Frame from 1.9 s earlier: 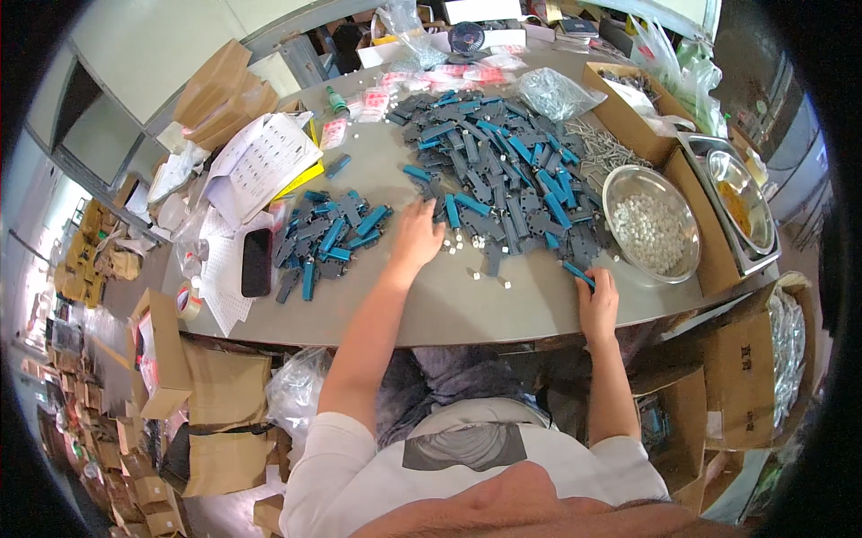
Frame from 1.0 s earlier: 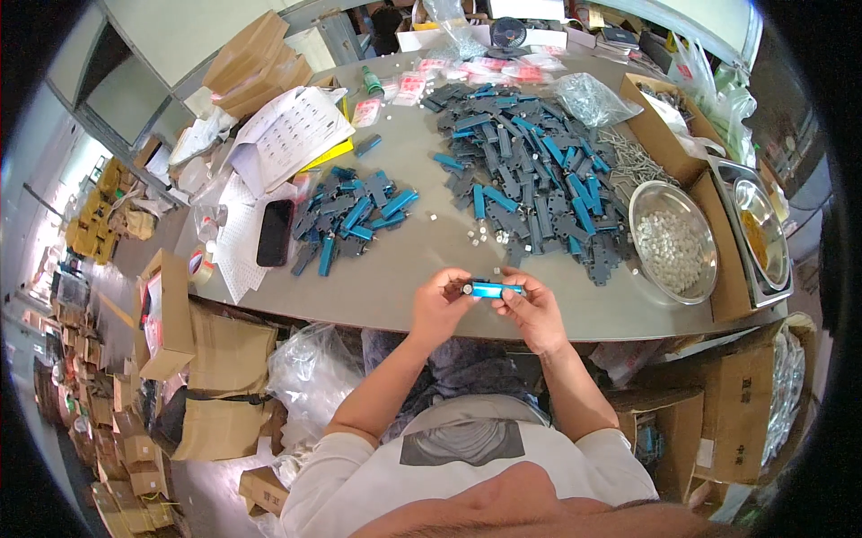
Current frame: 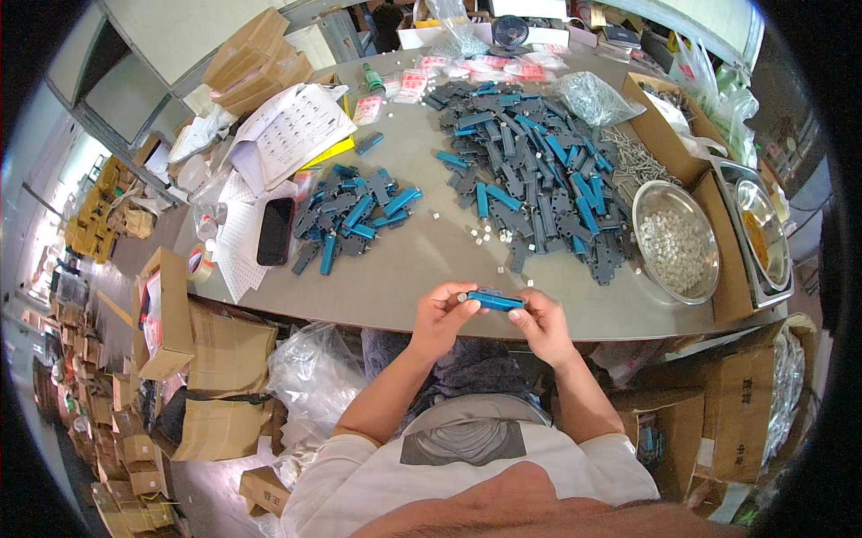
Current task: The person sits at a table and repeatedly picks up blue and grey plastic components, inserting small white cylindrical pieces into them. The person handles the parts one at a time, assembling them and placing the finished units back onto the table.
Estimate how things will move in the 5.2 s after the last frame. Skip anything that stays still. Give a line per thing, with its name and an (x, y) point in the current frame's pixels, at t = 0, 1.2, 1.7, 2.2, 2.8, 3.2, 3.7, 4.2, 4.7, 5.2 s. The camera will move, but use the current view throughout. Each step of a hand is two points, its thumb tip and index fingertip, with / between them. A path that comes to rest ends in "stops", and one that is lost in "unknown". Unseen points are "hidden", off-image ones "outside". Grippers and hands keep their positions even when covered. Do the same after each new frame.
blue and grey plastic housing: (505, 198) (499, 194) (504, 196) (506, 195) (501, 198) (410, 162) (417, 174) stops
flat grey plastic cover: hidden (466, 181) (489, 195) (497, 192) (498, 195) hidden hidden hidden hidden hidden
left hand: (473, 303)/(473, 287) (465, 194)/(472, 182) (476, 205)/(478, 187) (487, 204)/(490, 191) (489, 214)/(492, 192) (406, 181)/(402, 165) (486, 218)/(484, 197) (470, 198)/(476, 195) (479, 201)/(482, 196) (473, 200)/(468, 192)
right hand: (509, 311)/(510, 303) (511, 201)/(508, 189) (508, 196)/(513, 180) (507, 199)/(511, 177) (514, 194)/(512, 186) (503, 219)/(513, 196) (514, 205)/(521, 193) (500, 205)/(495, 187) (503, 207)/(502, 191) (507, 195)/(514, 205)

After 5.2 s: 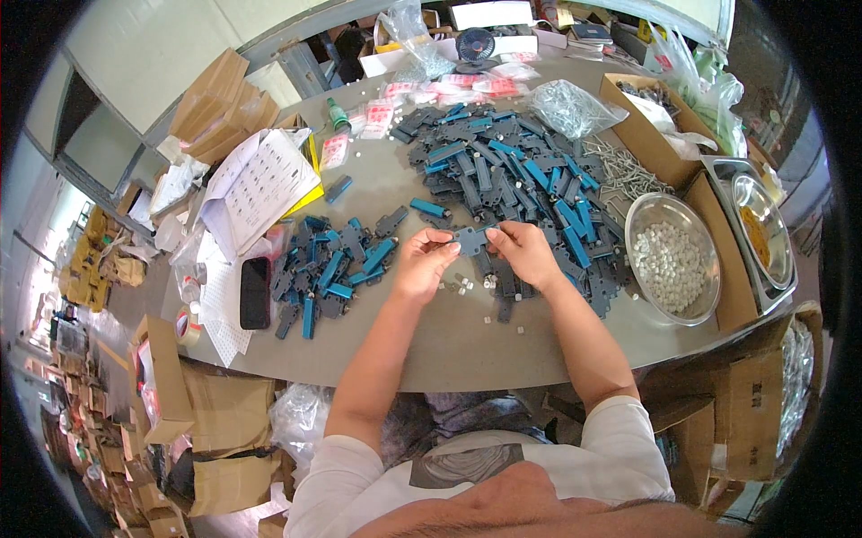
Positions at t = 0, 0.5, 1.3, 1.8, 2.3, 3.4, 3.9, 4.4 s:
blue and grey plastic housing: (473, 241) (364, 212) (349, 204) stops
blue and grey plastic housing: hidden hidden (491, 228) (491, 223) (474, 240) (467, 241) hidden hidden
flat grey plastic cover: hidden hidden (476, 249) (461, 233) (466, 242) (463, 242) hidden hidden
blue and grey plastic housing: (430, 208) (430, 208) (430, 208) (430, 208) (430, 208) (430, 208) (429, 208) (444, 223)
left hand: (452, 246)/(446, 238) (368, 222)/(361, 219) (487, 263)/(467, 232) (463, 245)/(456, 237) (447, 235)/(460, 234) (443, 240)/(448, 227) (402, 223)/(406, 205) (430, 228)/(438, 215)
right hand: (489, 234)/(497, 243) (487, 252)/(488, 233) (501, 231)/(500, 223) (486, 241)/(498, 226) (488, 245)/(486, 232) (485, 232)/(492, 237) (455, 257)/(444, 248) (465, 253)/(453, 246)

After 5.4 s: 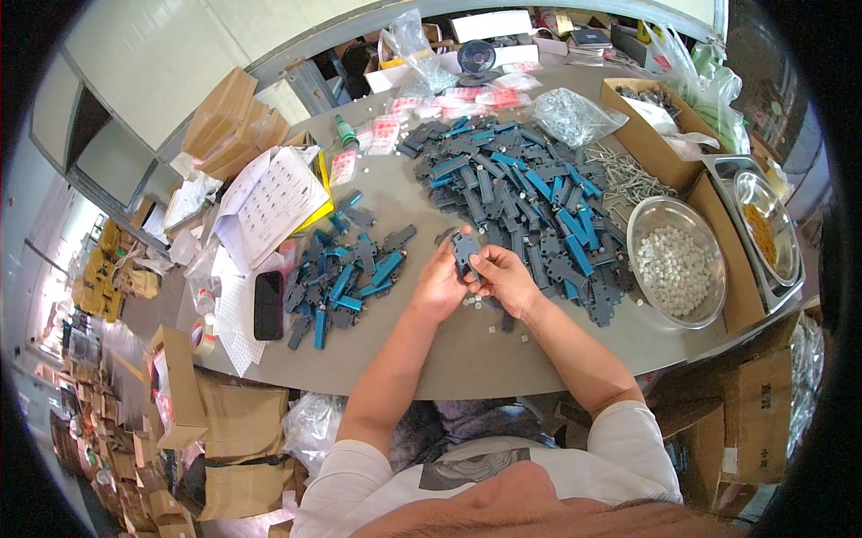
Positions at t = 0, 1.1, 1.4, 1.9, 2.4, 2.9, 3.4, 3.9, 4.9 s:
blue and grey plastic housing: (463, 253) (451, 257) (456, 253) (454, 248) (454, 248) (456, 253) (349, 240) hidden hidden
flat grey plastic cover: hidden hidden hidden hidden hidden hidden (451, 244) (458, 244) (462, 262)
left hand: (448, 247)/(466, 232) (426, 243)/(451, 242) (430, 243)/(455, 240) (454, 254)/(458, 237) (450, 254)/(458, 235) (440, 246)/(457, 236) (371, 239)/(348, 230) (465, 265)/(465, 244) (463, 255)/(462, 253)
right hand: (474, 256)/(476, 266) (463, 274)/(476, 276) (466, 268)/(481, 272) (470, 262)/(475, 274) (471, 263)/(477, 277) (465, 270)/(480, 277) (500, 249)/(507, 243) (504, 260)/(496, 252) (517, 231)/(531, 217)

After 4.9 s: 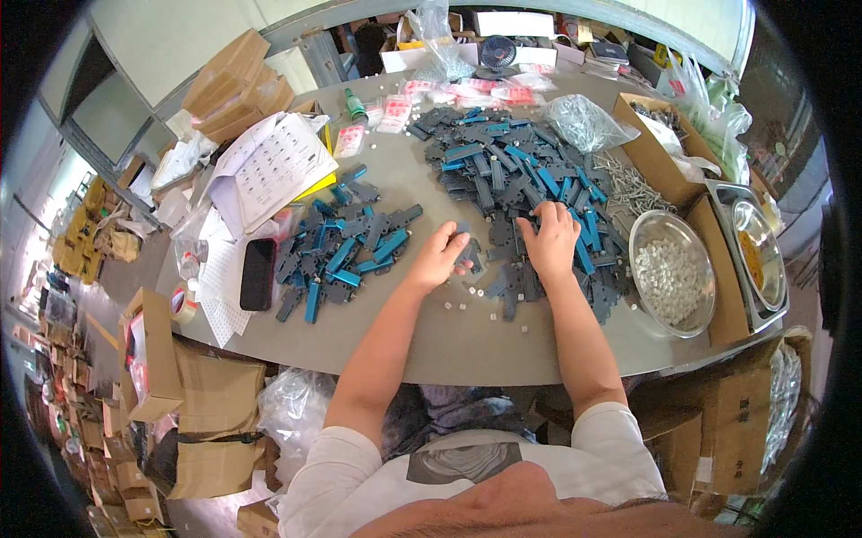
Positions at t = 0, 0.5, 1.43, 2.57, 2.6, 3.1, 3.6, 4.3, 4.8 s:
blue and grey plastic housing: (541, 210) (543, 198) (496, 228) (478, 233) (478, 232) (469, 233) (426, 214) hidden hidden
flat grey plastic cover: (467, 247) (469, 228) (487, 245) (476, 241) (475, 240) (467, 242) hidden hidden hidden
left hand: (467, 242)/(465, 239) (460, 242)/(458, 221) (466, 244)/(471, 235) (464, 239)/(457, 214) (463, 239)/(455, 214) (453, 229)/(439, 211) (410, 215)/(400, 204) (473, 269)/(456, 238) (465, 268)/(451, 236)
right hand: (522, 223)/(537, 212) (550, 214)/(548, 205) (516, 224)/(514, 221) (491, 240)/(492, 232) (490, 240)/(492, 232) (487, 241)/(490, 248) (521, 233)/(534, 230) (574, 213)/(568, 210) (575, 210)/(579, 200)

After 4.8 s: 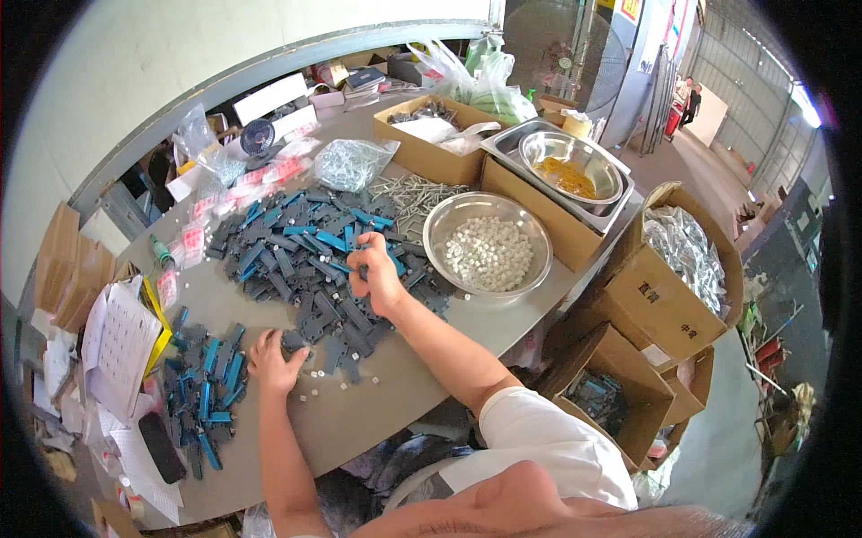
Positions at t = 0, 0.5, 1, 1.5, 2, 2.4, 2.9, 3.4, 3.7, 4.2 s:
blue and grey plastic housing: (361, 256) (325, 275) (316, 305) (316, 300) (301, 330) (302, 327) (299, 328) (220, 342) (210, 343) hidden
flat grey plastic cover: (292, 343) (292, 341) (305, 336) (301, 352) (288, 328) (292, 326) (293, 324) hidden hidden hidden
blue and grey plastic housing: hidden hidden hidden hidden hidden hidden hidden (367, 256) (366, 257) (326, 289)
left hand: (306, 354)/(281, 334) (306, 347)/(282, 325) (316, 348)/(311, 335) (305, 364)/(295, 344) (280, 334)/(283, 319) (294, 336)/(292, 316) (299, 342)/(293, 316) (223, 348)/(212, 333) (299, 337)/(287, 319) (297, 333)/(295, 319)
right hand: (358, 254)/(359, 243) (322, 296)/(324, 275) (308, 306)/(307, 309) (312, 311)/(312, 309) (310, 330)/(303, 318) (312, 325)/(303, 315) (312, 315)/(312, 312) (368, 262)/(373, 251) (377, 264)/(376, 252) (326, 287)/(332, 278)

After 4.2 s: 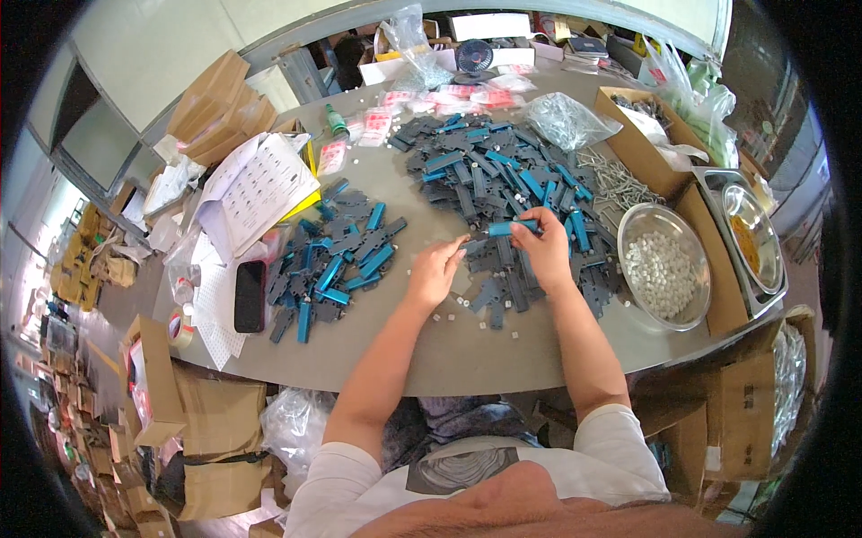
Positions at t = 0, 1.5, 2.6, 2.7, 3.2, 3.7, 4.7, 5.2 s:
blue and grey plastic housing: (510, 227) (466, 245) hidden hidden hidden hidden hidden hidden
blue and grey plastic housing: hidden hidden (518, 212) (497, 229) (471, 253) (462, 248) (447, 247) hidden
flat grey plastic cover: hidden hidden (476, 265) (464, 251) (463, 253) (453, 250) (443, 252) hidden
left hand: (460, 254)/(464, 240) (449, 244)/(450, 236) (481, 277)/(480, 256) (469, 263)/(464, 236) (459, 249)/(465, 228) (464, 258)/(460, 230) (432, 238)/(437, 235) (339, 229)/(328, 222)
right hand: (512, 225)/(521, 220) (485, 241)/(492, 254) (521, 229)/(526, 213) (500, 242)/(502, 227) (477, 254)/(474, 246) (470, 257)/(473, 255) (458, 264)/(469, 266) (498, 237)/(507, 238)

